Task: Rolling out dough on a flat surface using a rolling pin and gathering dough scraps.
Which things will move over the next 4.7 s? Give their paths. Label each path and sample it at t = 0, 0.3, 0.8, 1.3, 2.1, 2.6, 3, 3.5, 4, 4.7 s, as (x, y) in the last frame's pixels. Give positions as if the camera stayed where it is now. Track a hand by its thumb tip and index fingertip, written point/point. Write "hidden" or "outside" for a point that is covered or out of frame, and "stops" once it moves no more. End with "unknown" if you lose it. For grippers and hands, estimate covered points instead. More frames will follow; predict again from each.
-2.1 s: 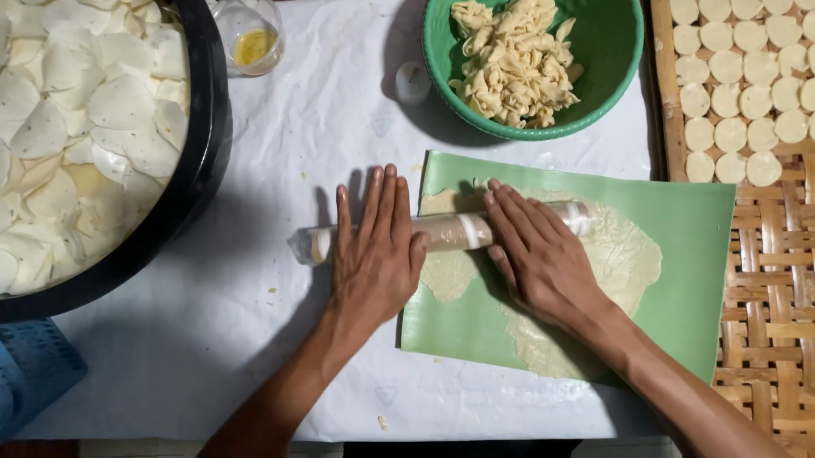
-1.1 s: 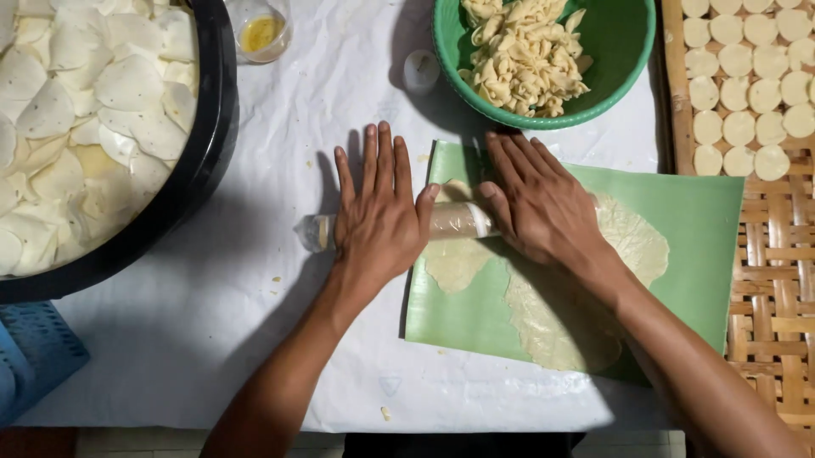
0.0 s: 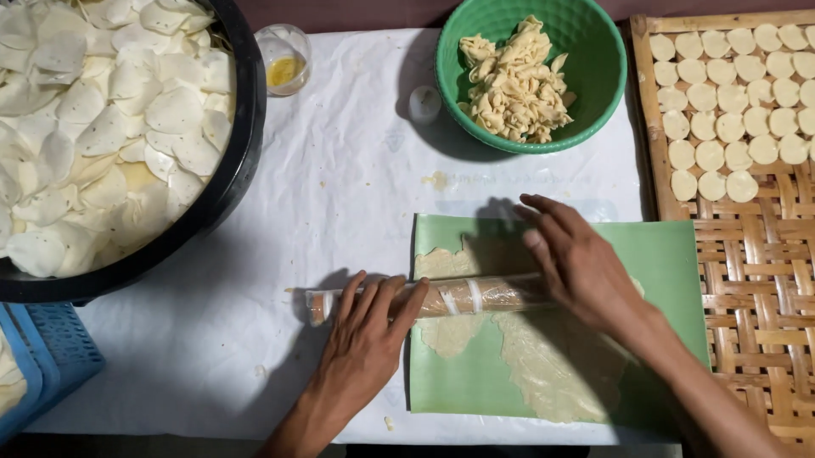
plastic-wrapped wooden rolling pin: (446, 298) (444, 278) (445, 276) (435, 224) (443, 286) (444, 239) (439, 251) (435, 208) (440, 220) (473, 275)
thin sheet of pale dough: (535, 318) (529, 297) stops
left hand: (389, 322)/(422, 280) (438, 290)/(407, 240) (441, 282)/(407, 232) (428, 171)/(393, 138) (441, 315)/(408, 260) (445, 222)/(402, 168) (420, 243)/(389, 191) (406, 229)/(400, 186) (403, 240)/(387, 216) (440, 280)/(419, 232)
right hand: (525, 237)/(520, 210) (462, 287)/(476, 227) (465, 273)/(477, 217) (455, 168)/(467, 176) (468, 321)/(474, 256) (453, 231)/(456, 173) (466, 237)/(475, 181) (489, 161)/(489, 174) (494, 188)/(493, 165) (494, 260)/(505, 200)

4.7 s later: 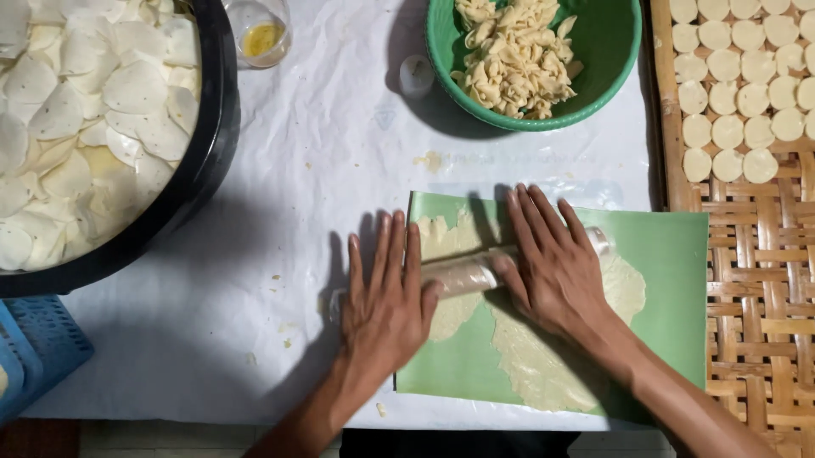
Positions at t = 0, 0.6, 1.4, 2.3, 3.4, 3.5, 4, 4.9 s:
plastic-wrapped wooden rolling pin: (471, 272) (469, 273) (434, 217) (432, 217) (441, 211) (451, 209) (460, 213) (471, 260)
light green plastic mat: (554, 305) (554, 305) (554, 305) (554, 305) (554, 305) (554, 305) (554, 305) (557, 240)
thin sheet of pale dough: (532, 298) (532, 298) (532, 298) (532, 298) (532, 298) (532, 298) (532, 298) (534, 229)
left hand: (436, 277)/(414, 226) (407, 329)/(397, 284) (396, 259)/(391, 216) (399, 257)/(390, 210) (405, 247)/(399, 206) (410, 245)/(406, 203) (406, 236)/(441, 197) (443, 255)/(425, 205)
right hand: (494, 256)/(508, 191) (624, 225)/(613, 202) (559, 42)/(601, 40) (562, 62)/(560, 45) (495, 240)/(490, 231) (492, 252)/(487, 240) (505, 267)/(494, 239) (545, 260)/(575, 203)

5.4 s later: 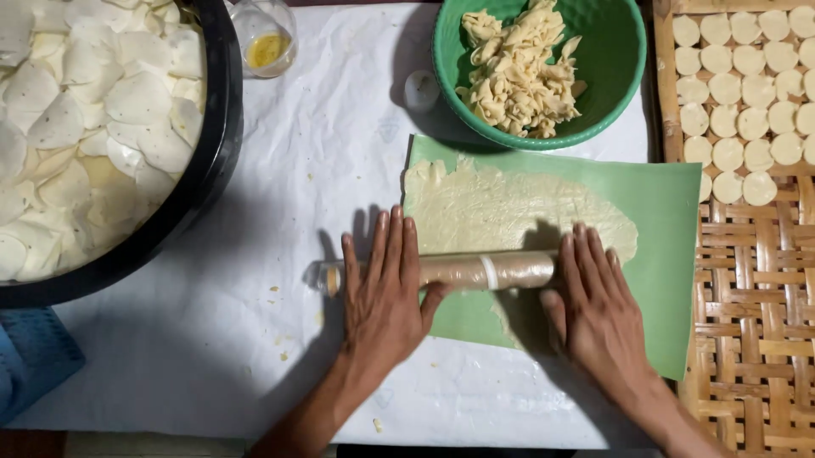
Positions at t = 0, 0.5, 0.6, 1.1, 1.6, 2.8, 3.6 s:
plastic-wrapped wooden rolling pin: (458, 272) (468, 295) (468, 278) (469, 277) (469, 224) (466, 221) (464, 250)
light green plastic mat: (548, 251) (554, 250) (554, 247) (558, 248) (555, 271) stops
thin sheet of pale dough: (523, 239) (528, 238) (528, 236) (532, 235) (532, 255) stops
small dough scrap: hidden hidden hidden hidden hidden (595, 79) (446, 273)
left hand: (450, 281)/(407, 223) (452, 335)/(417, 278) (452, 303)/(415, 245) (459, 300)/(423, 241) (457, 184)/(410, 128) (452, 183)/(406, 128) (437, 234)/(412, 180)
right hand: (545, 291)/(570, 235) (524, 329)/(565, 266) (526, 297)/(564, 236) (517, 310)/(562, 249) (567, 80)/(576, 52) (619, 111)/(606, 70) (473, 310)/(456, 272)

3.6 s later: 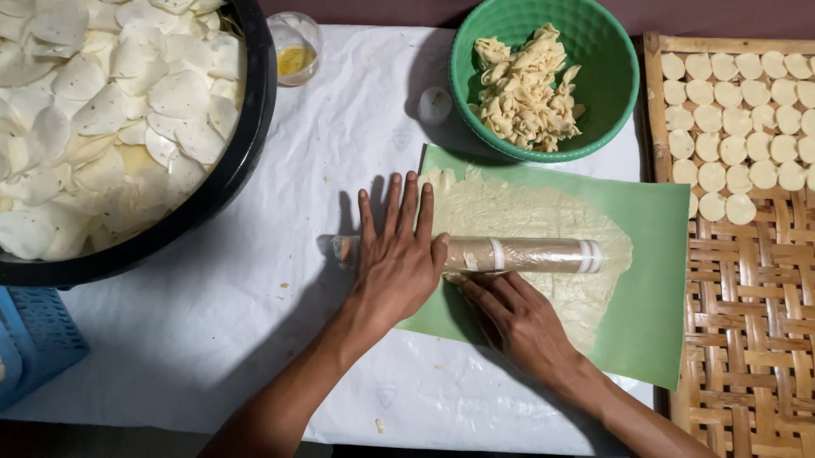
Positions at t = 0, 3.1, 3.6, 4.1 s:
plastic-wrapped wooden rolling pin: (471, 254) (498, 269) (455, 301) (456, 267)
light green plastic mat: (545, 261) (545, 261) (540, 285) (535, 248)
thin sheet of pale dough: (525, 249) (525, 249) (514, 273) (511, 237)
left hand: (446, 239)/(424, 189) (491, 314)/(444, 236) (438, 251)/(400, 204) (433, 204)/(388, 162)

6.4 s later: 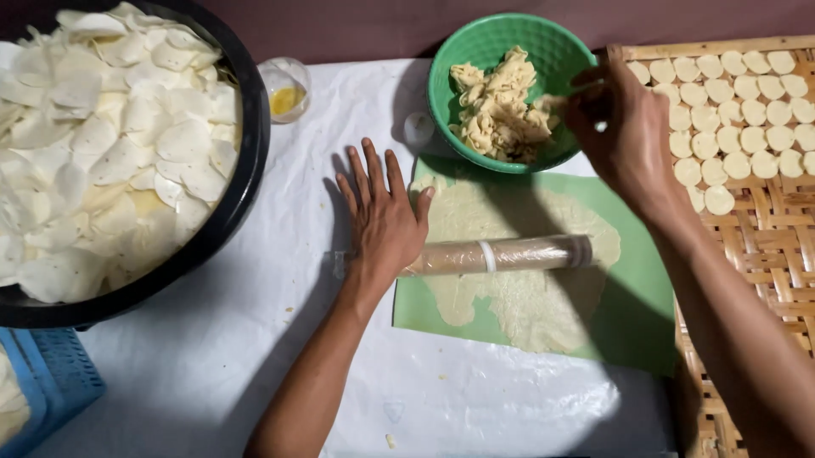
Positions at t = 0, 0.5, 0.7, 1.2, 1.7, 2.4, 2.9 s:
plastic-wrapped wooden rolling pin: (469, 257) (466, 256) (470, 258) (469, 271) (465, 265) (470, 319) (471, 335)
small dough scrap: (548, 103) (471, 278) (477, 280) hidden hidden hidden hidden
left hand: (433, 187)/(390, 154) (424, 186)/(384, 149) (429, 188)/(389, 152) (436, 216)/(403, 182) (440, 221)/(395, 179) (451, 312)/(418, 265) (459, 346)/(423, 294)
right hand: (561, 113)/(571, 102) (501, 293)/(502, 295) (496, 312)/(491, 292) (531, 207)/(547, 196) (518, 215)/(548, 170) (523, 323)/(558, 267) (520, 357)/(560, 296)

